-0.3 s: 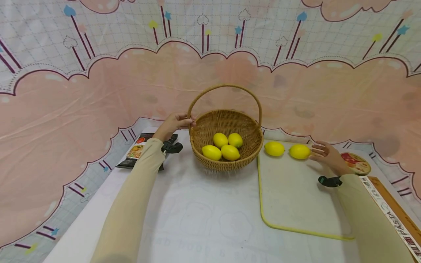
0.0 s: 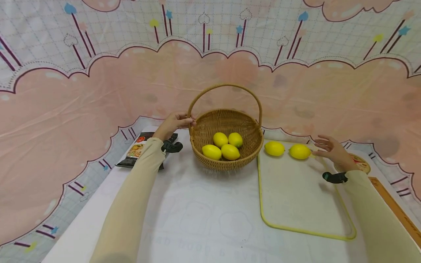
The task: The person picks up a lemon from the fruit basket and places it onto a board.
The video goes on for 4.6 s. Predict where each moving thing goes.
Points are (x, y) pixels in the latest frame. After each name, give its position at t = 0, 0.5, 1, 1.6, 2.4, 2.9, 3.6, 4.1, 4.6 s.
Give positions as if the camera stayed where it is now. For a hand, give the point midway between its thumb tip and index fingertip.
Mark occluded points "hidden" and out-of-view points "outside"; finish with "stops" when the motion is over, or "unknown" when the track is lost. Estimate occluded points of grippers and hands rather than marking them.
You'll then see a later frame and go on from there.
right hand: (309, 143) (307, 134) (298, 128) (273, 120) (236, 129) (217, 132) (207, 142) (206, 145) (207, 150)

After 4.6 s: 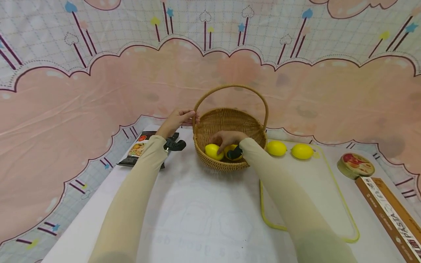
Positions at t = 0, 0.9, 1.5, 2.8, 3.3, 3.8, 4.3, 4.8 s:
yellow lemon: (214, 151) (213, 154) (212, 150) (211, 147) (212, 147) (212, 145) (210, 139) (210, 129)
right hand: (208, 150) (209, 153) (208, 149) (208, 146) (208, 146) (208, 144) (206, 139) (206, 129)

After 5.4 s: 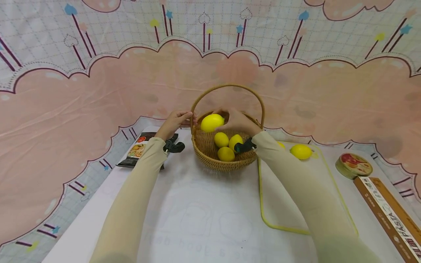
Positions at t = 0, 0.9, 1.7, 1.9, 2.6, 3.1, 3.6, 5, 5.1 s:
yellow lemon: (212, 123) (243, 140) (272, 154) (275, 156) (283, 162) (280, 163) stops
right hand: (209, 123) (240, 140) (269, 154) (273, 155) (280, 162) (277, 162) (276, 163) stops

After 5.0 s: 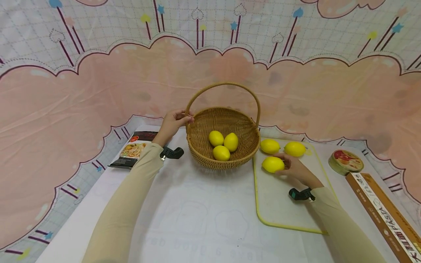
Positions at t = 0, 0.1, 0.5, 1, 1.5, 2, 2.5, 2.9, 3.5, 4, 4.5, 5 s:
right hand: (269, 164) (269, 163) (268, 162) (269, 164) (270, 163) (270, 161) (271, 160) (271, 161) (276, 159) (285, 149) (278, 130) (253, 127)

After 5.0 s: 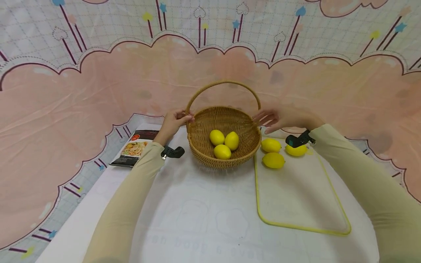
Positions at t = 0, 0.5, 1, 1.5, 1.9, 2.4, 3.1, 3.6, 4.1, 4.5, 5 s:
yellow lemon: (222, 152) (222, 152) (222, 152) (222, 152) (222, 153) (222, 153) (223, 153) (219, 151) (219, 152) (220, 152) (215, 145)
right hand: (254, 126) (228, 132) (218, 141) (215, 148) (215, 151) (213, 154) (214, 154) (214, 149) (214, 151) (215, 152) (211, 145)

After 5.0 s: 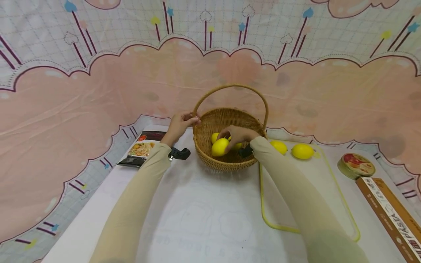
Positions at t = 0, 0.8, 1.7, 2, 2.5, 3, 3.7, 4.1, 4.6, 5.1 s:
yellow lemon: (220, 147) (232, 130) (286, 149) (302, 156) (309, 162) (309, 168) stops
right hand: (216, 146) (229, 129) (283, 150) (298, 156) (306, 162) stops

